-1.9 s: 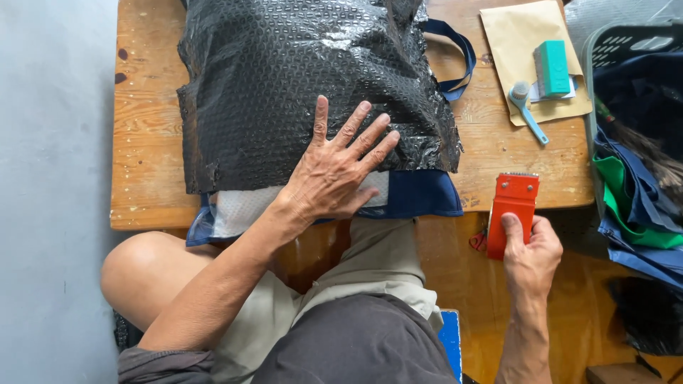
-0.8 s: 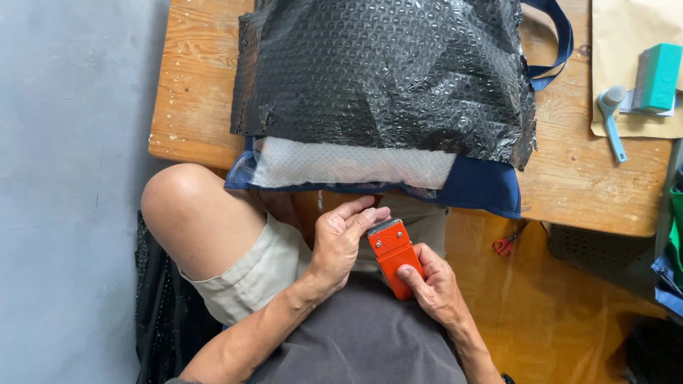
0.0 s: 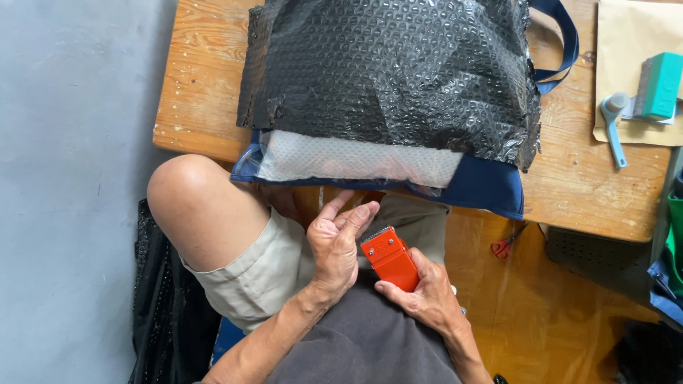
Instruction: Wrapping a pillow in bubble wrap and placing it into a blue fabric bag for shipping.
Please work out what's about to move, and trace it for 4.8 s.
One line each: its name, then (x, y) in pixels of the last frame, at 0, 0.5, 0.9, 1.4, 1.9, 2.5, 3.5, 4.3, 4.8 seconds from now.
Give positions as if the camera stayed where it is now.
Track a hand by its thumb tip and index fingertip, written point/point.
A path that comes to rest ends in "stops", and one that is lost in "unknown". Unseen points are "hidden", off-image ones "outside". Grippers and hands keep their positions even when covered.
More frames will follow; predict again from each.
red tape dispenser: (391, 261) (388, 255) (391, 259) (394, 257) (433, 279) (576, 254) (551, 204) stops
piece of clear tape: hidden (369, 224) (371, 223) hidden hidden (486, 194) (369, 193) (300, 116) (281, 101)
left hand: (363, 214)/(352, 193) (360, 215)/(342, 190) (361, 214)/(340, 189) (385, 238)/(362, 204) (441, 268)/(463, 252) (467, 229)/(469, 163) (276, 201)/(334, 150) (280, 120)/(276, 123) (281, 133)/(272, 123)
right hand: (382, 290)/(396, 273) (382, 286)/(398, 273) (386, 289)/(398, 259) (379, 282)/(395, 269) (410, 288)/(415, 279) (543, 257)/(567, 267) (381, 184)/(379, 185) (314, 116)/(325, 111) (289, 92)/(299, 91)

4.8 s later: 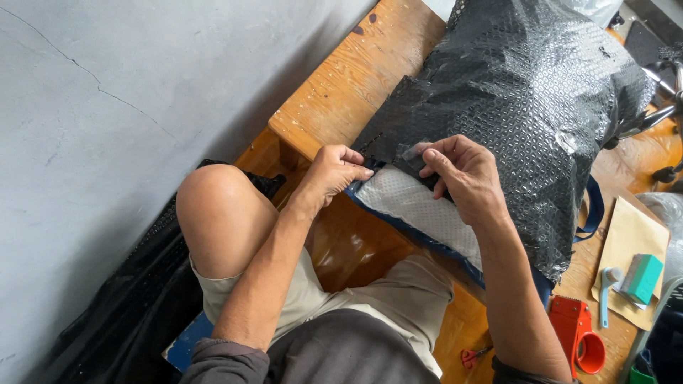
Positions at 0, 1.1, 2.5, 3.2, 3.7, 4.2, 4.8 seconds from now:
piece of clear tape: (413, 154) (405, 155) (379, 153) hidden hidden hidden hidden
left hand: (370, 173)/(361, 161) (371, 157)/(364, 152) (373, 146)/(364, 149) (373, 147)/(366, 146) (370, 147)/(360, 150) (367, 145)/(355, 146) (375, 147)/(355, 151)
right hand: (428, 152)/(428, 155) (421, 148)/(421, 153) (386, 147)/(386, 152) (382, 156)/(395, 155) (363, 175)/(378, 151) (353, 192)/(378, 154) (356, 197)/(383, 162)

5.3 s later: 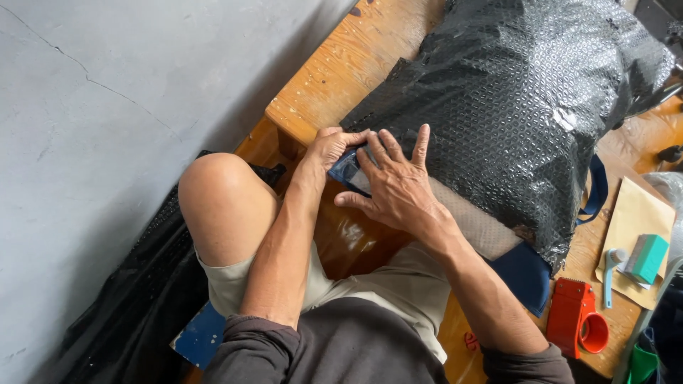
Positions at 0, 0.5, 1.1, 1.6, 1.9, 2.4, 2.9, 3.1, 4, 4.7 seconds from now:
red tape dispenser: (574, 318) (574, 318) (574, 318) (574, 318) (582, 327) (510, 370) (411, 303) (402, 301) (395, 294) (396, 290)
left hand: (364, 133)/(351, 136) (337, 128)/(328, 120) (420, 191)/(392, 145) (412, 190)/(378, 145) (401, 204)/(390, 165) (460, 286)/(459, 283) (407, 256)/(407, 253) (393, 253)/(395, 252) (383, 251)/(377, 234) (383, 257)/(380, 234)
right hand: (336, 202)/(360, 156) (499, 205)/(529, 176) (462, 223)/(507, 198) (580, 284)/(608, 288) (553, 321)/(587, 339) outside/(507, 358) (407, 321)/(410, 309) (400, 318)/(401, 308) (383, 326)/(396, 308) (379, 318)/(392, 314)

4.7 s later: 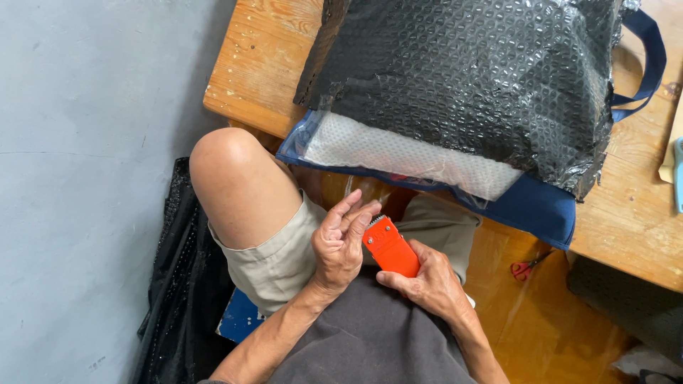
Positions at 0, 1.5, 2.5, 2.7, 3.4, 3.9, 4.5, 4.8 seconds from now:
red tape dispenser: (391, 250) (631, 222) stops
piece of clear tape: (370, 211) (415, 208) (409, 218) (411, 218) (445, 169) (421, 153) (422, 142) (426, 141)
left hand: (367, 220)/(359, 195) (329, 227)/(392, 170) (396, 294)/(386, 182) (422, 290)/(388, 186) (406, 152)/(423, 128) (393, 151)/(417, 135) (400, 143)/(412, 139) (412, 152)/(427, 140)
right hand: (383, 279)/(398, 270) (606, 225)/(632, 238) (420, 220)/(421, 229) (423, 222)/(426, 231) (465, 177)/(458, 164) (443, 163)/(433, 158) (444, 152)/(432, 149) (439, 154)/(431, 148)

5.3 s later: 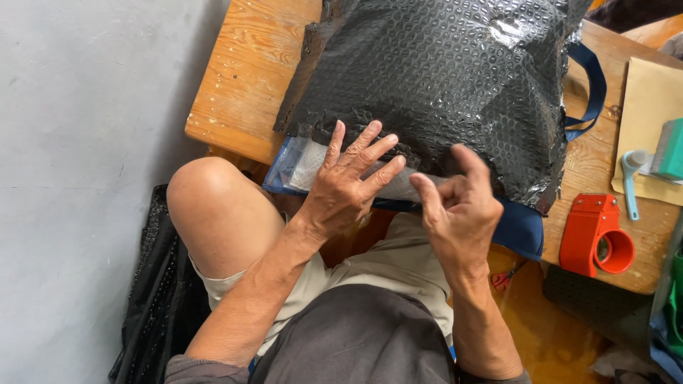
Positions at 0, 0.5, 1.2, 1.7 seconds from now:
left hand: (386, 170)/(407, 157) (387, 173)/(395, 142) (383, 173)/(401, 148) (383, 175)/(400, 151)
right hand: (414, 175)/(450, 151) (411, 149)/(477, 114) (401, 161)/(485, 117) (406, 168)/(475, 122)

